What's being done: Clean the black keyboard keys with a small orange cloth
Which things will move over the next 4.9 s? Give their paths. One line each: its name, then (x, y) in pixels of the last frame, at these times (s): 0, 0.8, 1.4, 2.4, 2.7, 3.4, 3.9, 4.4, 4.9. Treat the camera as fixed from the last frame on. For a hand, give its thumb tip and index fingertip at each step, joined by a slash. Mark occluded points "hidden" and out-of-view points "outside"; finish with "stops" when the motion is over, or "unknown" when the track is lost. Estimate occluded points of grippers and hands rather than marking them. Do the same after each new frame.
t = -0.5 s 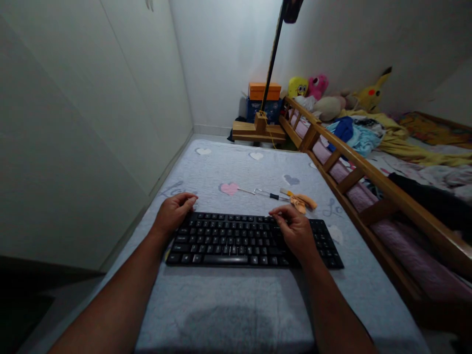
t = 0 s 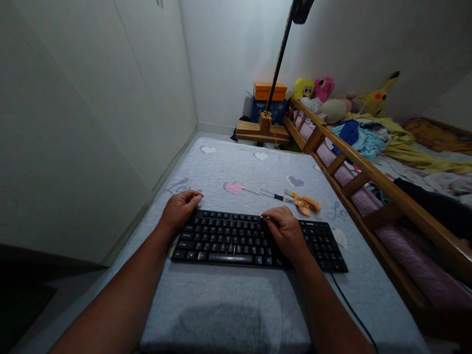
white cotton swab: (265, 216) (265, 216) (267, 218) (273, 218) (268, 218) (279, 219) (279, 216) (274, 214) (286, 213)
right hand: (268, 219)/(260, 220) (267, 217)/(261, 220) (268, 219)/(262, 222) (274, 218)/(269, 221) (271, 220)/(266, 222) (283, 219)/(279, 222) (281, 216)/(277, 218) (274, 213)/(272, 216) (287, 214)/(284, 217)

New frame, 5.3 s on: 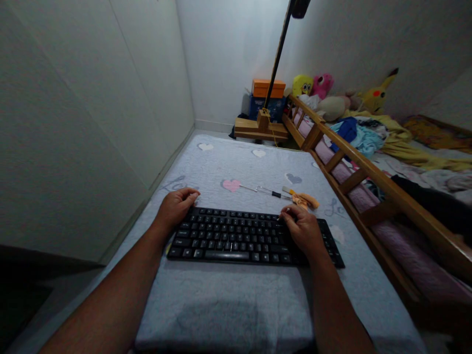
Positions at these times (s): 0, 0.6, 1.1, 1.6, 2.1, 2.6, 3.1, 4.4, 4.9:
white cotton swab: (282, 213) (282, 215) (291, 212) (285, 212) (284, 215) (283, 212) (288, 211) (265, 212) (264, 215)
right hand: (284, 213)/(282, 218) (282, 215)/(280, 219) (291, 214)/(289, 218) (286, 212)/(283, 215) (283, 215)/(281, 218) (283, 213)/(280, 215) (287, 211)/(285, 215) (267, 213)/(261, 216) (265, 216)/(260, 219)

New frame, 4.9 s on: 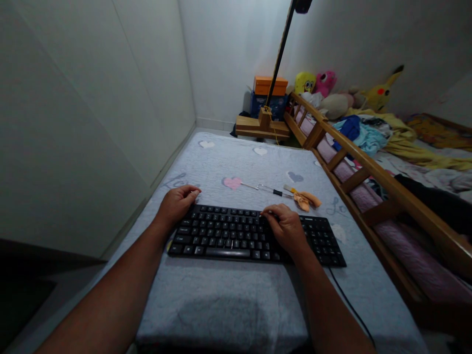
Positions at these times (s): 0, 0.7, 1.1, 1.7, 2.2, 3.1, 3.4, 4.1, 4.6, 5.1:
white cotton swab: (265, 213) (264, 213) (271, 213) (271, 213) (265, 214) (280, 214) (274, 214) (283, 214) (289, 214) (290, 211)
right hand: (266, 214)/(261, 217) (267, 214)/(263, 217) (273, 214)/(269, 217) (273, 214)/(268, 218) (268, 215)/(263, 217) (281, 214)/(278, 217) (276, 215)/(272, 217) (287, 214)/(283, 217) (291, 213)/(288, 218) (291, 212)/(288, 213)

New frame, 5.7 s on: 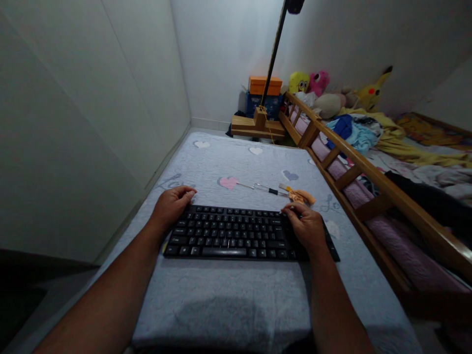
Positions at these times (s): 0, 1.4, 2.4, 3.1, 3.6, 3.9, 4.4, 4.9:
white cotton swab: (285, 209) (281, 210) (293, 203) (304, 207) (301, 209) (304, 209) stops
right hand: (287, 209)/(283, 212) (281, 209)/(277, 212) (296, 203)/(293, 204) (304, 208)/(300, 210) (303, 209)/(298, 212) (305, 208)/(301, 212) stops

